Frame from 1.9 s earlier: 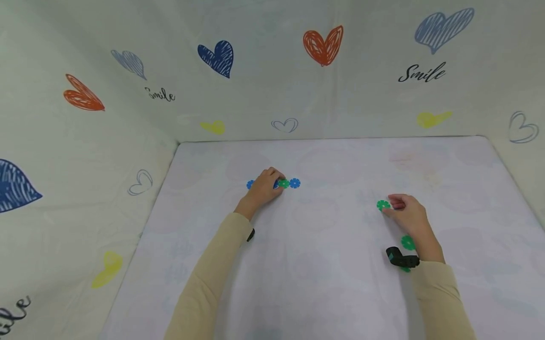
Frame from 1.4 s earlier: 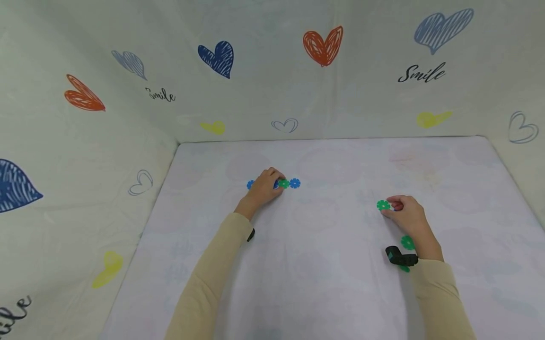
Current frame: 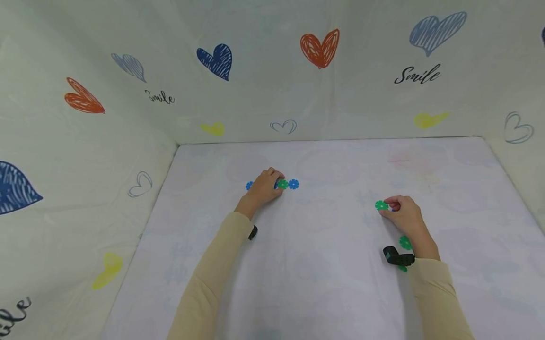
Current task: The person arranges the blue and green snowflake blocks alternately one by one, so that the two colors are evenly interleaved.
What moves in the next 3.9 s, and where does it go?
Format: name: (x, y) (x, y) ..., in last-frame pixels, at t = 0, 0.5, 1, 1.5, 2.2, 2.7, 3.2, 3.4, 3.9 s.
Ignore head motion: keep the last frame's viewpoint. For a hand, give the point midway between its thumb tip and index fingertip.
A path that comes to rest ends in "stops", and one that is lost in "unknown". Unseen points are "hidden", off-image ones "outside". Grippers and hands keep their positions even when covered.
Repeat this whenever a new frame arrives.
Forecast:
left hand: (281, 185) (286, 183) (292, 184) stops

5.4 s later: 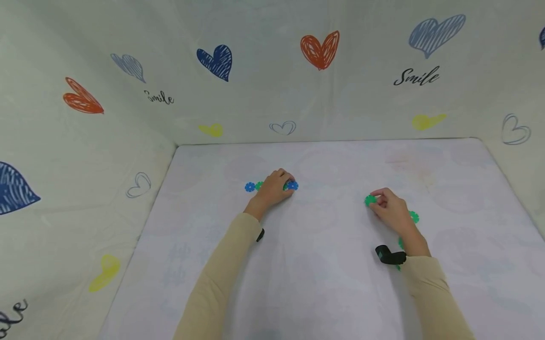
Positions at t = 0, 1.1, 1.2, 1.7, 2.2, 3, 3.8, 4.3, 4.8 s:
green snowflake block: (370, 201) (315, 189) (312, 188) (306, 186) stops
right hand: (371, 200) (316, 189) (314, 188) (306, 185) stops

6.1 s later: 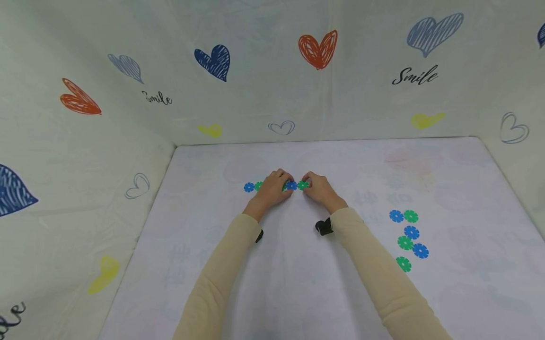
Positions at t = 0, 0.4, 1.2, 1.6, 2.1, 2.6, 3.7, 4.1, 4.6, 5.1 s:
right hand: (302, 185) (303, 184) (321, 196) (351, 202) (390, 206) (402, 213) (399, 218) stops

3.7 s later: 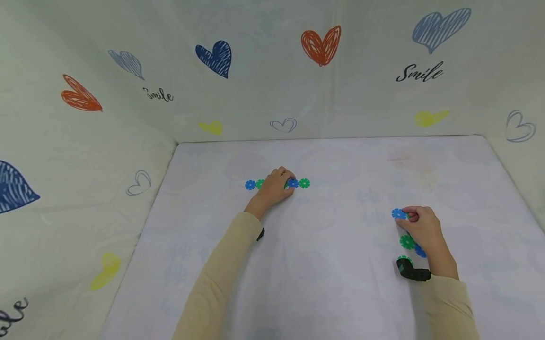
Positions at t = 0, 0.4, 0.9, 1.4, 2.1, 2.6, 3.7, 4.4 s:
blue snowflake block: (399, 214) (399, 214) (399, 215) (399, 215) (400, 214) (399, 214) (397, 212) (368, 200)
left hand: (292, 184) (292, 184) (292, 184) (295, 183) (303, 183) stops
right hand: (401, 217) (402, 217) (401, 217) (402, 218) (402, 218) (402, 217) (399, 214) (369, 200)

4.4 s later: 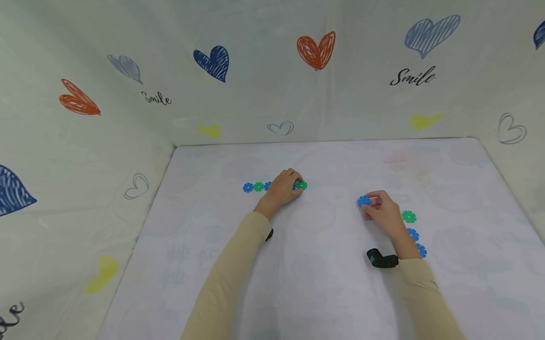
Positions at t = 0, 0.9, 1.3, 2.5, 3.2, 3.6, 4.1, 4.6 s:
blue snowflake block: (364, 201) (325, 191) (319, 187) (315, 186) stops
right hand: (365, 202) (326, 191) (320, 188) (316, 185) stops

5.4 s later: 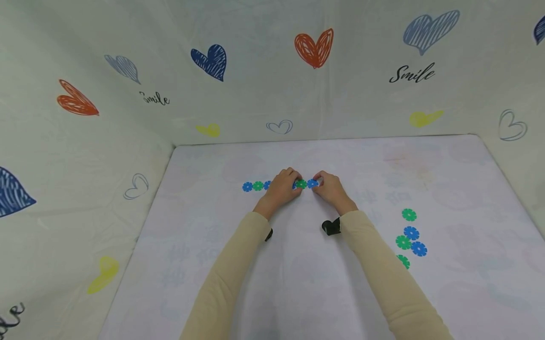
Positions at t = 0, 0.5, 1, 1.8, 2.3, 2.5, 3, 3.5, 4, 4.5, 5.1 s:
right hand: (312, 184) (312, 184) (313, 183) (332, 191) (356, 203) (367, 209) (393, 226) (406, 249) (409, 263) (405, 265) (404, 266)

